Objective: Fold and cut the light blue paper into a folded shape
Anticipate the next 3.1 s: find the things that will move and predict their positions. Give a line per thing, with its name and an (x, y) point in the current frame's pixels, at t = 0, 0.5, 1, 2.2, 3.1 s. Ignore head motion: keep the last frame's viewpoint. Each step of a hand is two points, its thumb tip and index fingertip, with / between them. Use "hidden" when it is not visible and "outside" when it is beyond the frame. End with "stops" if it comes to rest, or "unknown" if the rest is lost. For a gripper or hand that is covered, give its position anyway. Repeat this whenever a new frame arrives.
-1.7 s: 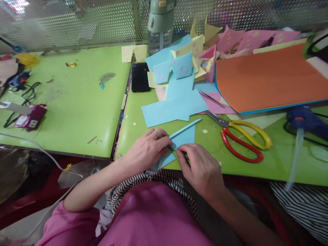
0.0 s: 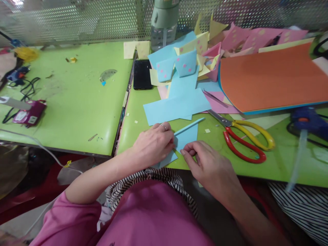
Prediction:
light blue folded paper with a narrow rolled edge: (174, 142) (174, 142) (173, 142) (168, 146) (163, 149)
left hand: (173, 143)/(170, 144) (173, 141)/(169, 142) (174, 143)/(169, 143) (171, 168)/(172, 157) (142, 155)/(152, 147)
right hand: (183, 149)/(187, 153) (185, 160)/(180, 151) (182, 161)/(179, 152) (180, 162)/(181, 150) (173, 158)/(170, 149)

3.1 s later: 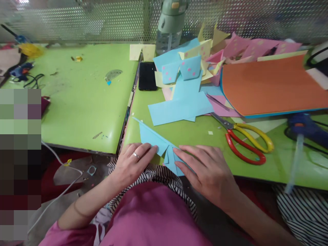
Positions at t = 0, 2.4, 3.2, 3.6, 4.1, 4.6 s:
light blue folded paper with a narrow rolled edge: (168, 149) (172, 151) (176, 146) stops
right hand: (178, 158)/(175, 149) (187, 184)/(190, 170) (175, 158)/(182, 155) (179, 153)/(182, 162) (179, 153)/(181, 161) (249, 151)/(255, 137)

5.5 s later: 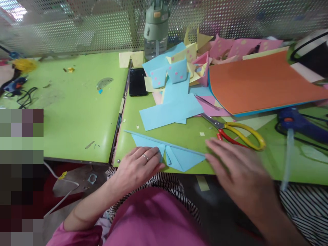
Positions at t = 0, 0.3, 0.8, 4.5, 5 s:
scissors with red and yellow handles: (227, 131) (227, 131) (227, 131) hidden (190, 197)
left hand: (161, 164)/(160, 156) (158, 159)/(163, 145) (160, 160)/(161, 144) (164, 168)/(160, 149) (164, 168)/(160, 149)
right hand: (206, 152)/(206, 138) (175, 154)/(171, 146) (173, 157)/(171, 149) unknown

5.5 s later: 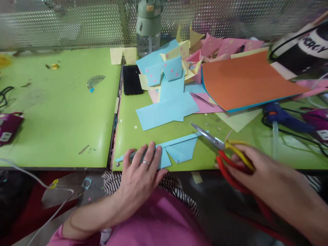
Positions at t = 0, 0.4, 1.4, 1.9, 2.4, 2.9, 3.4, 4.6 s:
light blue folded paper with a narrow rolled edge: (164, 152) (164, 151) (165, 151) (167, 150) (167, 149) (164, 150) (148, 149) (149, 154)
scissors with red and yellow handles: (227, 151) (218, 127) stops
left hand: (164, 167)/(160, 148) (160, 166)/(161, 148) (162, 166)/(165, 151) (161, 166)/(168, 150) (162, 167)/(168, 150) (155, 170)/(158, 163) (133, 162)/(138, 156) (136, 174)/(142, 164)
right hand: (221, 154)/(225, 140) (214, 144)/(215, 129) (174, 157)/(177, 164) (174, 158)/(177, 163) (174, 162)/(168, 154) (172, 169)/(169, 154) (154, 154)/(148, 151) (148, 161)/(148, 163)

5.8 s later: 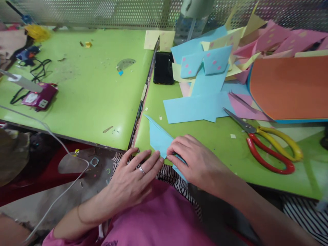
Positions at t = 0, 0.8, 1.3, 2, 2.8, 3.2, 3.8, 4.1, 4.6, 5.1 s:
light blue folded paper with a narrow rolled edge: (170, 149) (170, 148) (170, 147) (172, 147) (171, 146) (172, 147) (172, 147) (172, 147) (173, 148) (176, 152)
left hand: (153, 178)/(164, 160) (154, 176)/(164, 158) (157, 176)/(166, 158) (157, 175)/(166, 158) (160, 176)/(166, 158) (160, 176)/(166, 158) (172, 176)/(170, 152) (167, 175)/(166, 156) (170, 174)/(171, 153) (162, 170)/(165, 155)
right hand: (169, 152)/(170, 160) (171, 150)/(169, 156) (173, 150)/(171, 155) (176, 149)/(176, 152) (176, 146)/(176, 152) (175, 146)/(176, 152) (175, 143)/(178, 148) (175, 146)/(177, 149) (176, 146)/(178, 149) (183, 168)/(188, 165)

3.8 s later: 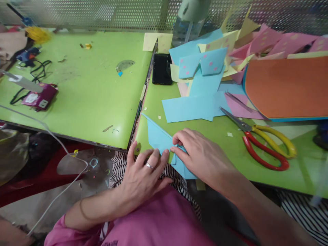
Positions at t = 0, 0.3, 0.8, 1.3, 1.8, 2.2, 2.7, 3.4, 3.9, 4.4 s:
light blue folded paper with a narrow rolled edge: (171, 146) (171, 146) (172, 146) (175, 150) (180, 153) (178, 151) (176, 148) stops
left hand: (171, 174)/(169, 151) (166, 173)/(165, 154) (169, 172)/(170, 151) (161, 168)/(164, 153) (171, 175)/(176, 161) (178, 178)/(175, 154) (181, 182)/(174, 148) (177, 183)/(175, 148) (173, 184)/(175, 157) (166, 167)/(174, 159)
right hand: (174, 142)/(177, 146) (174, 145)/(176, 148) (174, 145)/(176, 147) (182, 166)/(187, 162) (205, 168)/(197, 159) (184, 161)/(181, 151) (181, 163)/(180, 150) (179, 167)/(178, 149) (188, 159)/(182, 146) (182, 155)/(178, 152)

